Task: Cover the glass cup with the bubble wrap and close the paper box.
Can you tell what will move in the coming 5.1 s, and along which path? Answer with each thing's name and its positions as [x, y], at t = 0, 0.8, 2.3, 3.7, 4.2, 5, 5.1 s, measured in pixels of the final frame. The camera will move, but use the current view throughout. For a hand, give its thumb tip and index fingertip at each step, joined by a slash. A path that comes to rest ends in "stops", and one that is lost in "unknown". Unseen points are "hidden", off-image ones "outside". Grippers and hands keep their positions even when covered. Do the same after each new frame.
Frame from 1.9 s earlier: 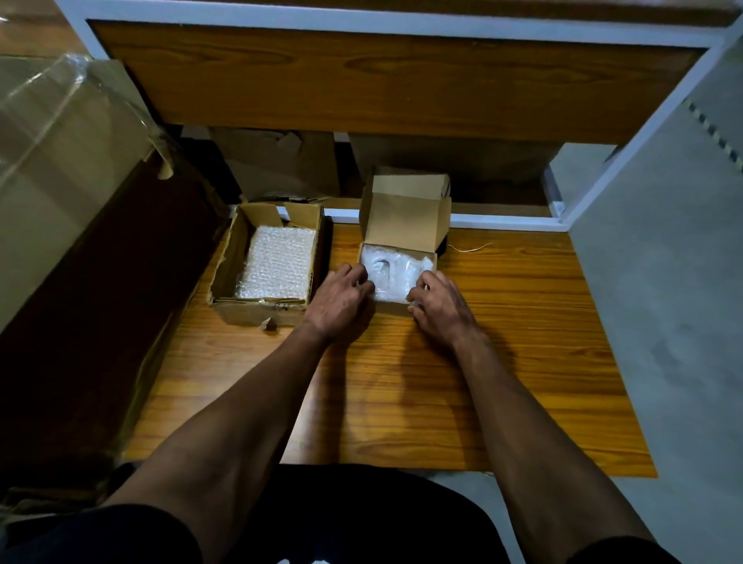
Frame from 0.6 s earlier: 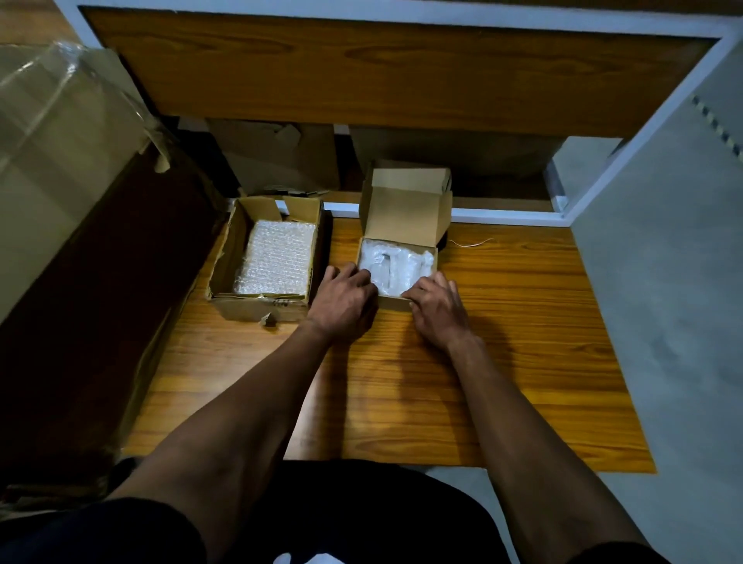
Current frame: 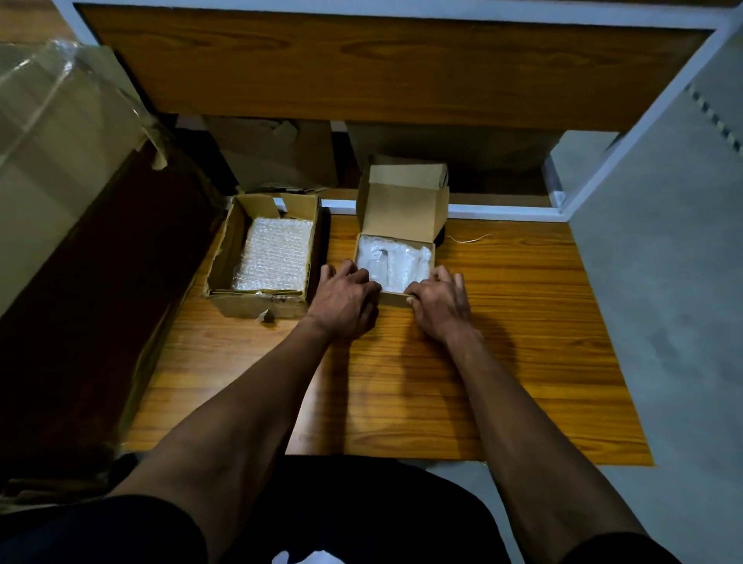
left hand: [376, 304]/[375, 289] [350, 298]/[351, 273] [410, 292]/[414, 284] [409, 297]/[408, 294] [377, 264]/[372, 240] [386, 267]/[382, 242] [388, 266]/[382, 240]
right hand: [408, 295]/[409, 289] [385, 297]/[378, 282] [429, 285]/[432, 276] [429, 268]/[421, 261] [418, 272]/[407, 243] [420, 280]/[420, 254] [419, 275]/[423, 251]

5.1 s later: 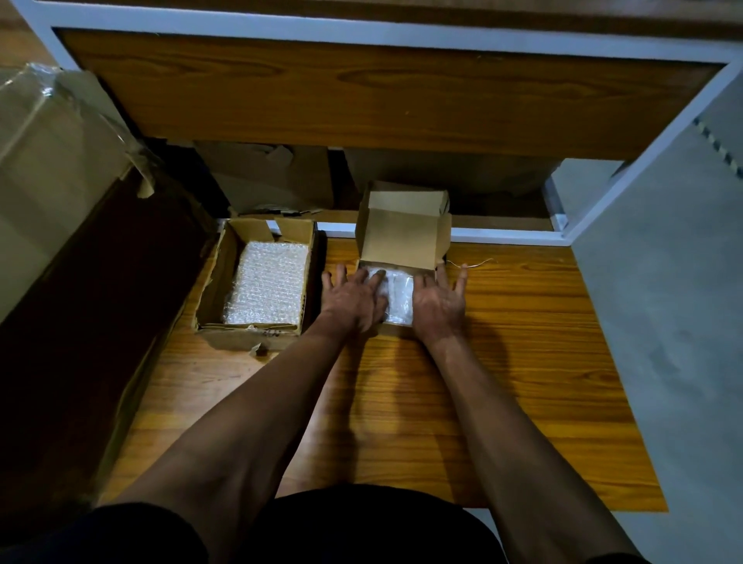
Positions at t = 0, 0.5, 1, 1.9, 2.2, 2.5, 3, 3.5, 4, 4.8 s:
left hand: [387, 296]/[381, 267] [379, 299]/[372, 276] [383, 303]/[374, 271] [394, 310]/[393, 289] [385, 308]/[371, 276] [390, 302]/[372, 274] [391, 292]/[375, 266] [386, 305]/[377, 275] [274, 282]/[265, 259] [272, 262]/[270, 252]
right hand: [419, 305]/[423, 279] [415, 306]/[416, 269] [409, 301]/[417, 269] [403, 309]/[426, 291] [409, 309]/[428, 279] [404, 303]/[428, 276] [406, 301]/[421, 269] [392, 309]/[396, 279] [306, 275]/[305, 259] [291, 286]/[295, 278]

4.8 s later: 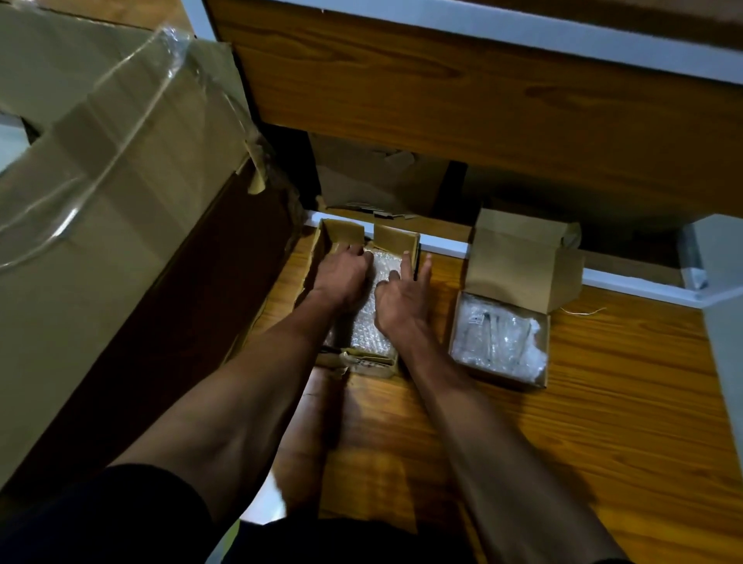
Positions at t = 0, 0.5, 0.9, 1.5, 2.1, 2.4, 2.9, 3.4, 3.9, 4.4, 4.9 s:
clear bubble wrap sheet: [367, 302] [367, 303] [375, 307] [477, 304] [561, 356] [587, 347] [550, 351] [530, 356] [521, 344] stops
left hand: [365, 276]/[362, 262] [364, 268]/[364, 257] [396, 264]/[391, 261] [479, 286]/[457, 247] [525, 302]/[526, 313] [551, 286]/[530, 290] [483, 299]/[468, 271] [454, 288]/[448, 277] [461, 284]/[455, 279] [498, 339]/[501, 307] [500, 340]/[488, 301]
right hand: [383, 307]/[385, 296] [373, 297]/[391, 252] [394, 282]/[408, 228] [522, 283]/[513, 276] [580, 313]/[561, 312] [610, 305]/[586, 310] [594, 330]/[580, 324] [586, 328]/[596, 322] [486, 337]/[500, 301] [508, 339]/[515, 309] [502, 347]/[520, 316]

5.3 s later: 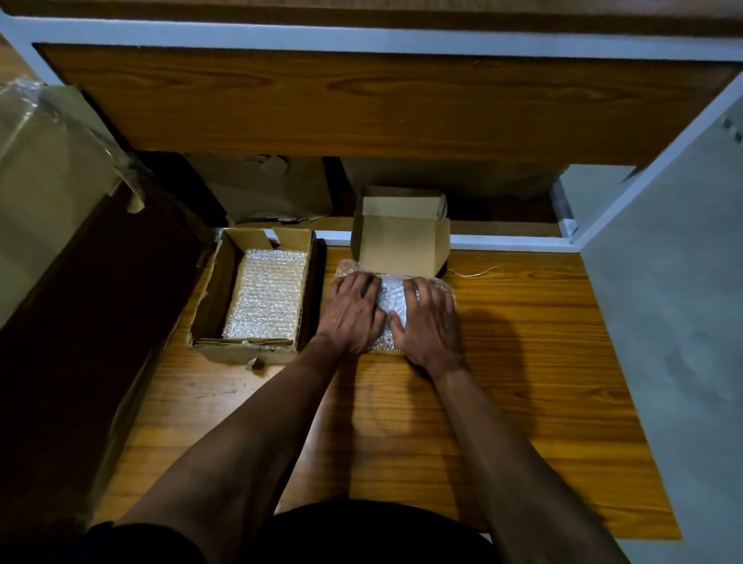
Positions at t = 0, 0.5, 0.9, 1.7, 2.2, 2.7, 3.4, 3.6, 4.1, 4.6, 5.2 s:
left hand: [385, 307]/[375, 281] [383, 305]/[372, 284] [386, 309]/[378, 277] [388, 309]/[371, 281] [390, 305]/[364, 288] [381, 308]/[361, 278] [372, 295]/[350, 277] [353, 289]/[340, 276] [356, 296]/[352, 283] [364, 308]/[356, 293] [364, 311]/[356, 301]
right hand: [390, 312]/[408, 284] [388, 313]/[410, 286] [389, 313]/[410, 284] [389, 308]/[423, 297] [388, 307]/[423, 300] [398, 306]/[428, 300] [397, 310]/[412, 292] [378, 307]/[371, 288] [368, 305]/[364, 272] [368, 303]/[360, 274] [364, 298]/[364, 283]

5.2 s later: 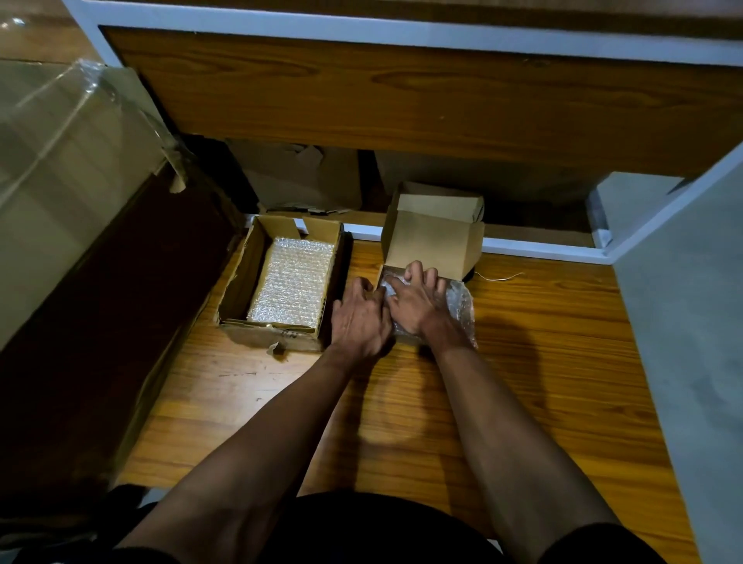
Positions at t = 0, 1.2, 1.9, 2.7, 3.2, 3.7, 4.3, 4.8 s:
left hand: [387, 306]/[380, 295] [385, 306]/[380, 294] [386, 325]/[377, 303] [392, 321]/[377, 305] [392, 324]/[377, 303] [378, 332]/[374, 311] [381, 332]/[372, 323] [380, 334]/[375, 320]
right hand: [388, 293]/[389, 278] [389, 295]/[392, 275] [393, 300]/[385, 284] [390, 300]/[393, 278] [386, 295]/[392, 284] [402, 316]/[409, 291] [406, 328]/[406, 313] [417, 329]/[406, 329]

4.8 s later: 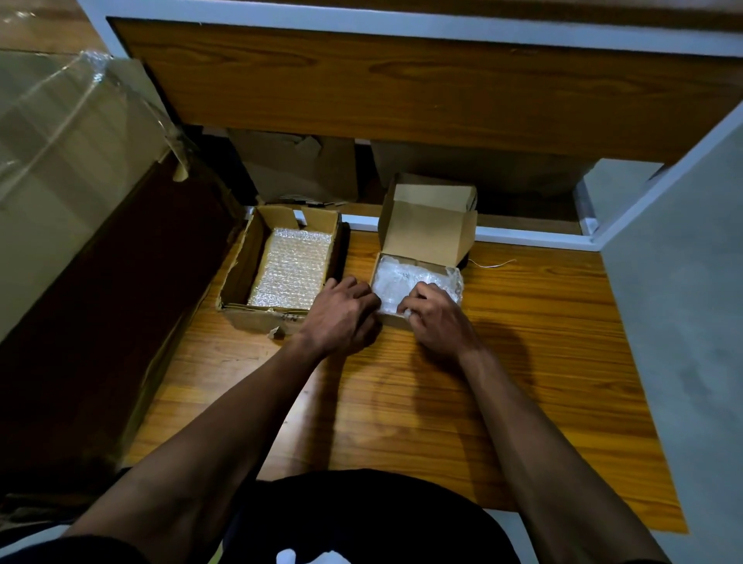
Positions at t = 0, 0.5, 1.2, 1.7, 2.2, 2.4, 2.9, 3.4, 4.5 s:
clear bubble wrap sheet: [416, 288] [417, 287] [416, 289] [417, 289] [413, 280] [412, 275] stops
left hand: [378, 316]/[373, 303] [379, 319]/[374, 305] [383, 318]/[371, 308] [385, 319]/[373, 310] [389, 315]/[375, 305] [383, 315]/[375, 297] [387, 311]/[374, 295] [429, 302]/[441, 274] [432, 302]/[436, 287]
right hand: [414, 311]/[403, 311] [405, 319]/[406, 315] [425, 322]/[428, 319] [429, 327]/[437, 323] [436, 320]/[444, 314] [440, 310]/[440, 303] [428, 312]/[434, 298] [453, 292]/[462, 284] [438, 295]/[451, 262]

